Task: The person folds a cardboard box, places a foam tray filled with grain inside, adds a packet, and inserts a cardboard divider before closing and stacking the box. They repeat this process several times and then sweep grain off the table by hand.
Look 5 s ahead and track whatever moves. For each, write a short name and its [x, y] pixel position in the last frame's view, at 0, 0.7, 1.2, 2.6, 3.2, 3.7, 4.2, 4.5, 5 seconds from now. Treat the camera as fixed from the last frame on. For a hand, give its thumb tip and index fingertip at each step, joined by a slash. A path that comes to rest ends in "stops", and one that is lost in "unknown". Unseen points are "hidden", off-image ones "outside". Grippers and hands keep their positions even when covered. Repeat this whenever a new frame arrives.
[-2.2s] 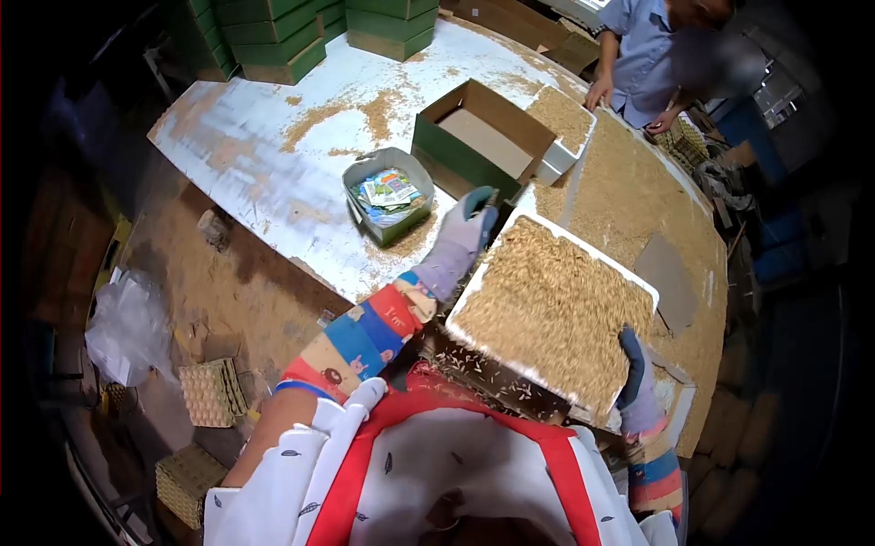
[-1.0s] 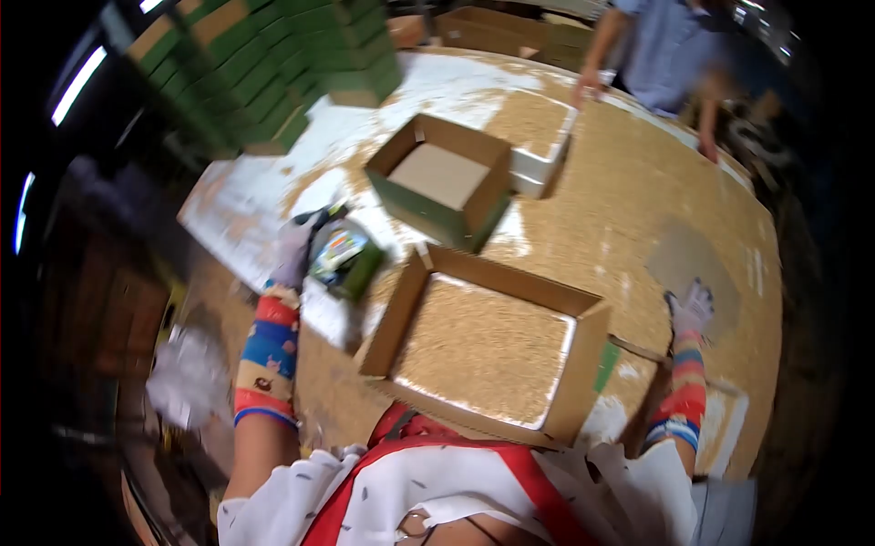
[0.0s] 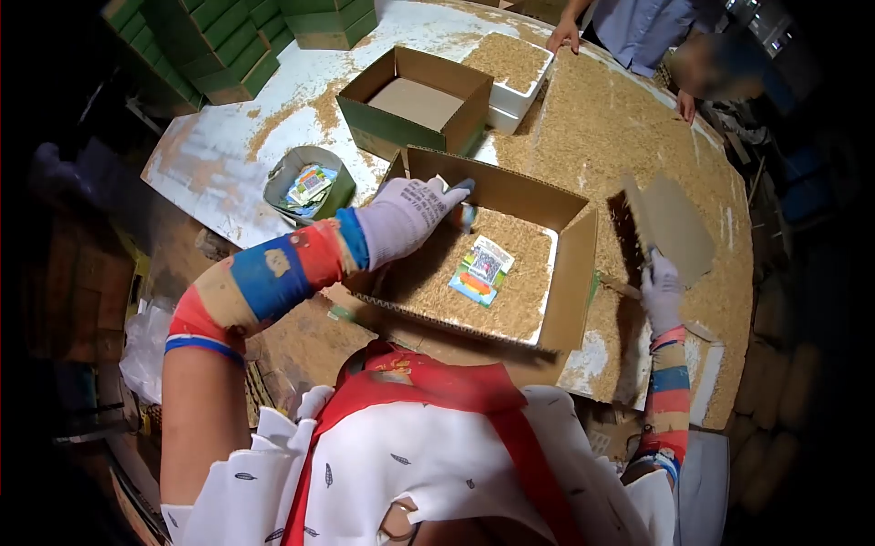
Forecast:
green cardboard box: [481, 257] [481, 257] [479, 262] [329, 71] stops
green cardboard box: [340, 225] [340, 225] [340, 225] [340, 225] [443, 320] [448, 262] [481, 230] [494, 240] [467, 236]
cardboard divider sheet: [637, 225] [437, 261] [491, 270] [317, 64] stops
left hand: [428, 223]/[449, 193] [320, 179]/[310, 142] [437, 258]/[411, 203] [309, 219]/[321, 182] [358, 329]/[401, 288] [404, 143]/[423, 116] [365, 168]/[394, 135] [415, 193]/[417, 104] [423, 193]/[428, 165]
right hand: [647, 272]/[655, 247] [529, 289]/[529, 251] [545, 293]/[548, 274] [375, 187]/[412, 153] [502, 377]/[507, 355] [479, 307]/[497, 270] [516, 290]/[526, 243] [533, 270]/[563, 170] [534, 262]/[594, 235]

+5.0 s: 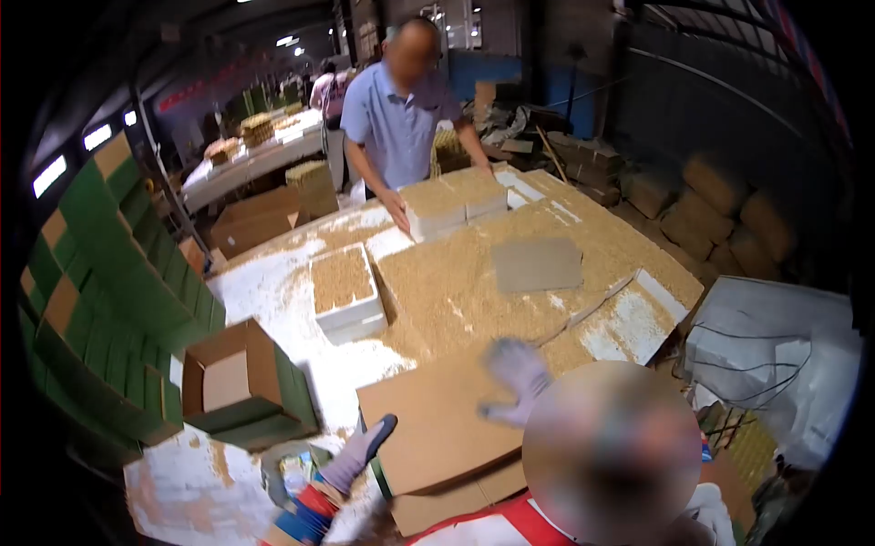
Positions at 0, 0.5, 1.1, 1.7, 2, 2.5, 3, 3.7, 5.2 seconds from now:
green cardboard box: [444, 423] [452, 406] [427, 416] [468, 412] [460, 435] [481, 430] [466, 405] stops
foam tray of grain: hidden hidden [563, 297] [629, 298] [442, 347] [468, 410] [451, 416] [469, 413] [469, 413]
colorful packet: hidden hidden hidden hidden hidden hidden hidden [399, 400] [476, 390]
left hand: [391, 424]/[374, 404] [362, 443]/[358, 420] [364, 417]/[352, 398] [405, 398]/[388, 376] [392, 395]/[385, 380] [376, 382]/[372, 374] [296, 456]/[285, 447] [415, 412]/[394, 378] [399, 418]/[371, 394]
right hand: [490, 398]/[502, 351] [518, 452]/[523, 393] [580, 281]/[604, 291] [683, 305]/[661, 299] [541, 337]/[511, 324] [530, 396]/[509, 369] [493, 440]/[476, 392] [571, 279]/[577, 279] [599, 323]/[601, 310]

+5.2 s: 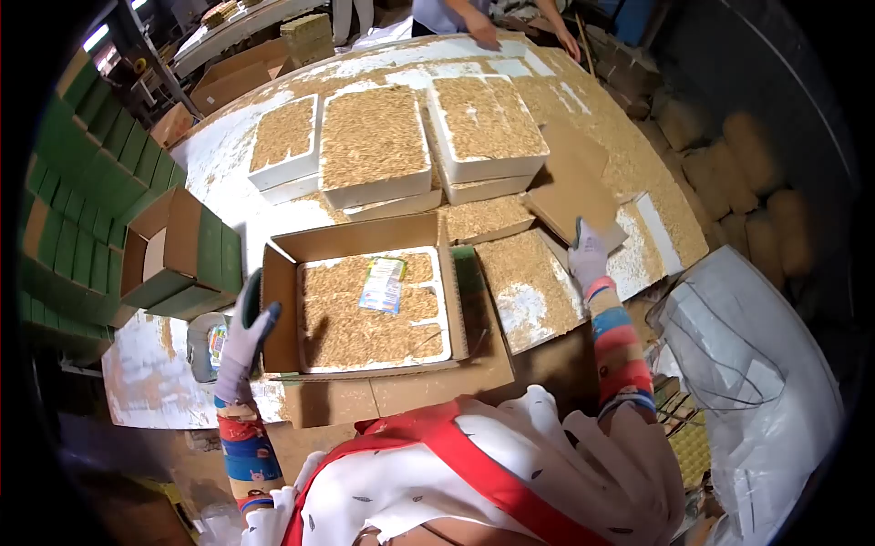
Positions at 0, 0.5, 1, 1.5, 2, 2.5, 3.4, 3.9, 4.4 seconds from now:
green cardboard box: [364, 300] [362, 299] [361, 311] [361, 311] [361, 311] [361, 311] [196, 176] [145, 243] [142, 238]
green cardboard box: [410, 389] [410, 389] [410, 389] [410, 389] [410, 389] [410, 389] [410, 389] [410, 389] [381, 374]
cardboard divider sheet: [571, 198] [562, 227] [322, 295] [219, 239] [330, 287] [334, 320] [189, 160] [130, 245] [125, 244]
left hand: [273, 307]/[255, 273] [275, 320]/[270, 290] [244, 366]/[211, 301] [268, 310]/[259, 276] [330, 337]/[345, 298] [236, 291]/[253, 261] [101, 303]/[102, 285] [141, 311]/[138, 315] unknown
right hand: [572, 239]/[578, 224] [579, 224]/[580, 221] [397, 286]/[392, 289] [387, 241]/[394, 193] [457, 270]/[457, 244] [405, 302]/[400, 254] [224, 178]/[218, 187] [173, 233]/[178, 214] unknown

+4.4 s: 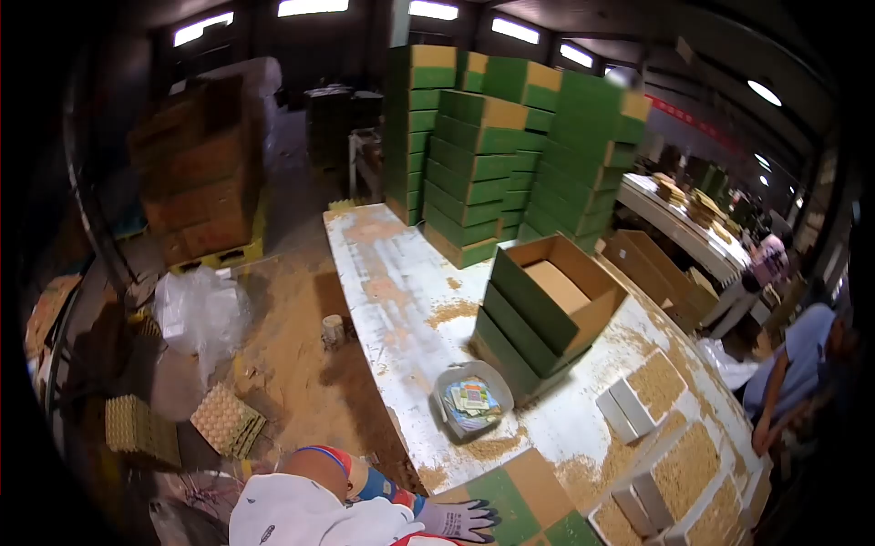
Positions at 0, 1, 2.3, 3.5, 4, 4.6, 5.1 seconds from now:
green cardboard box: outside [569, 516] [573, 519] outside [574, 541] stops
foam tray of grain: [711, 516] [711, 516] [711, 516] outside [570, 541] [557, 543] [557, 543]
cardboard divider sheet: outside outside outside hidden hidden outside [741, 545]

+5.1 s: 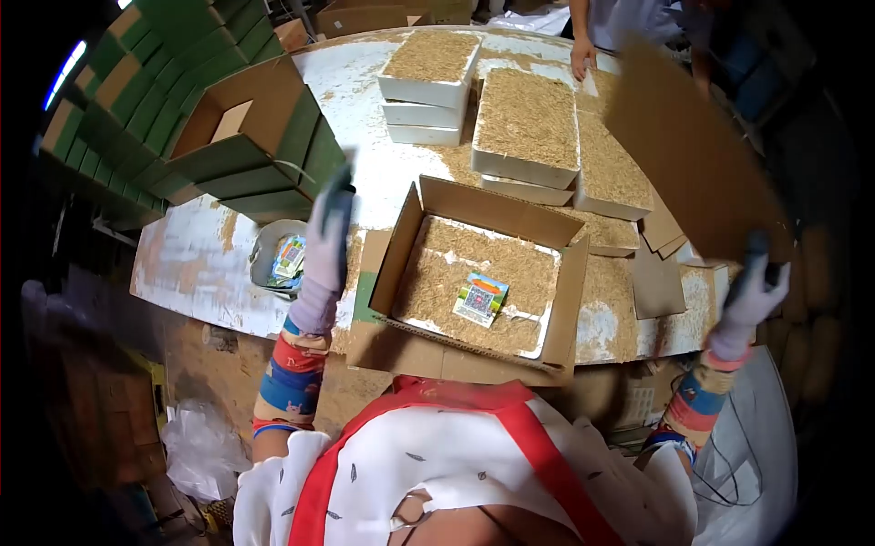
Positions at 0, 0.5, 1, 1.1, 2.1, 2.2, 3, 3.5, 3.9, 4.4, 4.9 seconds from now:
green cardboard box: [479, 280] [479, 280] [499, 270] [489, 272] [218, 99] stops
green cardboard box: [424, 355] [424, 355] [424, 355] [424, 355] [424, 355] [424, 355] [466, 280] [471, 296] [391, 279] [387, 298] [422, 236]
cardboard divider sheet: [690, 157] [459, 312] [500, 290] [499, 293] [206, 95] [206, 95] [206, 95] [206, 95] [206, 95] [206, 95] hidden
left hand: [360, 215]/[349, 169] [418, 286]/[428, 251] [443, 301]/[413, 247] [444, 306]/[414, 246] [174, 206]/[165, 197] [210, 236]/[192, 220] [387, 200]/[409, 176] [348, 262]/[386, 203] [371, 322]/[390, 292] [339, 267]/[292, 194] [336, 261]/[340, 231]
right hand: [737, 244]/[736, 227] [557, 302]/[553, 256] [522, 285]/[513, 273] [522, 280]/[512, 268] [302, 169]/[319, 148] [376, 313]/[380, 247] [469, 289]/[487, 237] [470, 355]/[473, 334] [423, 404]/[391, 326] [415, 301]/[423, 256] [471, 331]/[511, 260]

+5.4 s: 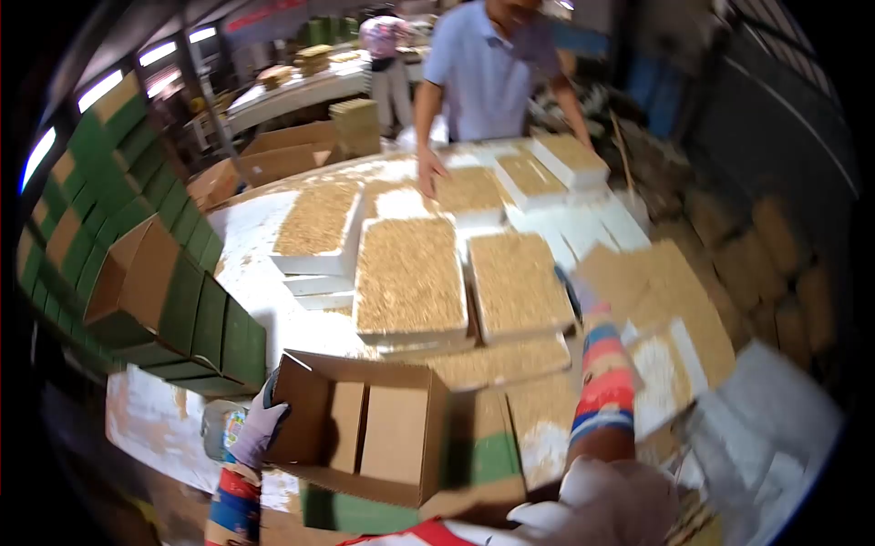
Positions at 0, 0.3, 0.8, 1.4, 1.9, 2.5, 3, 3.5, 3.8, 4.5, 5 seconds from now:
green cardboard box: [358, 427] [362, 421] [376, 453] [401, 457] [406, 457] [406, 457] [413, 452] [409, 453] [416, 454] [108, 265] [99, 287]
foam tray of grain: [520, 284] [517, 288] [419, 380] [410, 449] [396, 461] [410, 458] [410, 458] hidden hidden hidden hidden
colorful packet: hidden hidden hidden hidden hidden [332, 426] [367, 451] hidden hidden hidden hidden
cardboard divider sheet: [611, 280] [611, 280] [611, 280] [611, 280] [611, 280] [612, 296] [522, 295] [399, 461] [421, 465] hidden hidden
left hand: [290, 407]/[281, 369] [290, 409]/[284, 377] [315, 407]/[318, 392] [322, 400]/[329, 395] [242, 428]/[241, 418] [305, 434]/[311, 413] [322, 440]/[322, 406] [320, 417]/[344, 411] [374, 453]/[357, 399] [116, 335]/[118, 324] [208, 440]/[189, 409]
right hand: [554, 275]/[565, 274] [556, 273]/[565, 255] [495, 369]/[488, 338] [402, 437]/[401, 405] [403, 456]/[396, 425] [616, 310]/[644, 304] [541, 367]/[547, 330] [519, 460]/[522, 437] [473, 481]/[482, 462] [137, 247]/[156, 238] [413, 539]/[399, 509]

